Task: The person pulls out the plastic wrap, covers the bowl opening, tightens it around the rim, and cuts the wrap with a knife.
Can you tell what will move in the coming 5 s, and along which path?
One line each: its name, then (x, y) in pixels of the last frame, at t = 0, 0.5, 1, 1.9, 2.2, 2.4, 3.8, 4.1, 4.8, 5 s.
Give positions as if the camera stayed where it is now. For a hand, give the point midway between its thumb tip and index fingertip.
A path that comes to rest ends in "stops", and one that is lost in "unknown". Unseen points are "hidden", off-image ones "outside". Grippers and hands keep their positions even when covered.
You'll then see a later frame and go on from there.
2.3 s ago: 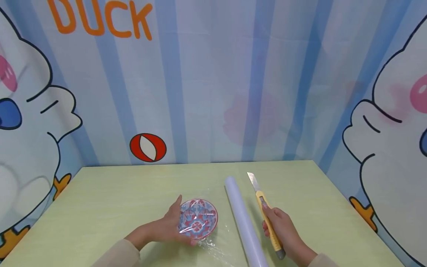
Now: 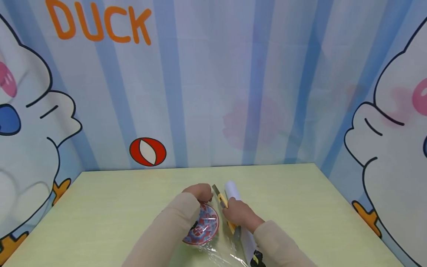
yellow utility knife: (226, 211) (226, 214) (226, 218) (233, 224) (235, 225) (238, 229) outside outside outside outside
right hand: (226, 203) (225, 207) (224, 211) (229, 214) (230, 218) (231, 220) outside outside outside (257, 262)

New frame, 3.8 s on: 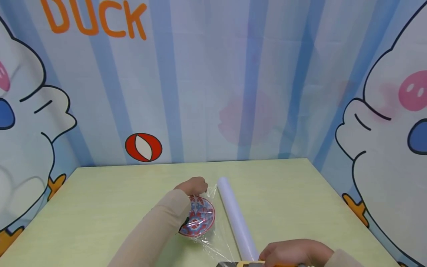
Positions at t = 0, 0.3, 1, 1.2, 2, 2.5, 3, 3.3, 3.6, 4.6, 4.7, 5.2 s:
yellow utility knife: (264, 264) (260, 265) (254, 266) (252, 260) (245, 212) (244, 205) (246, 209) (247, 209) (246, 211) (243, 209) (245, 211) (250, 210)
left hand: (207, 185) (198, 191) (194, 187) (190, 195) (190, 211) (189, 210) (190, 212) stops
right hand: (258, 259) (263, 266) (255, 260) (250, 251) (236, 198) (236, 192) (236, 194) (237, 194) (235, 197) (235, 194) (235, 196) (241, 201)

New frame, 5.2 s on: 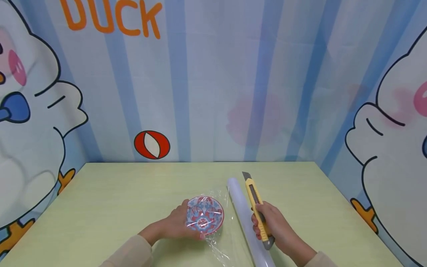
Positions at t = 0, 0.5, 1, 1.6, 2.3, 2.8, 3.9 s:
yellow utility knife: (259, 211) (258, 211) (261, 210) (276, 214) (282, 218) stops
right hand: (250, 202) (252, 202) (254, 203) (267, 204) (275, 209) (274, 208) (216, 179)

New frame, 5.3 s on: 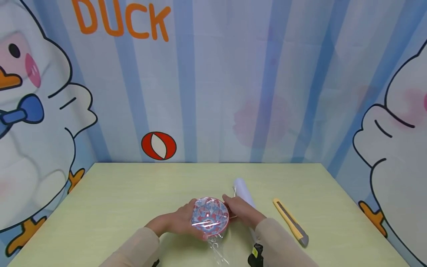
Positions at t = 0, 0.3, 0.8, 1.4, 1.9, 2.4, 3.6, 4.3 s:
right hand: (220, 199) (220, 200) (220, 201) (230, 201) (226, 205) (222, 223) (223, 223) (226, 218)

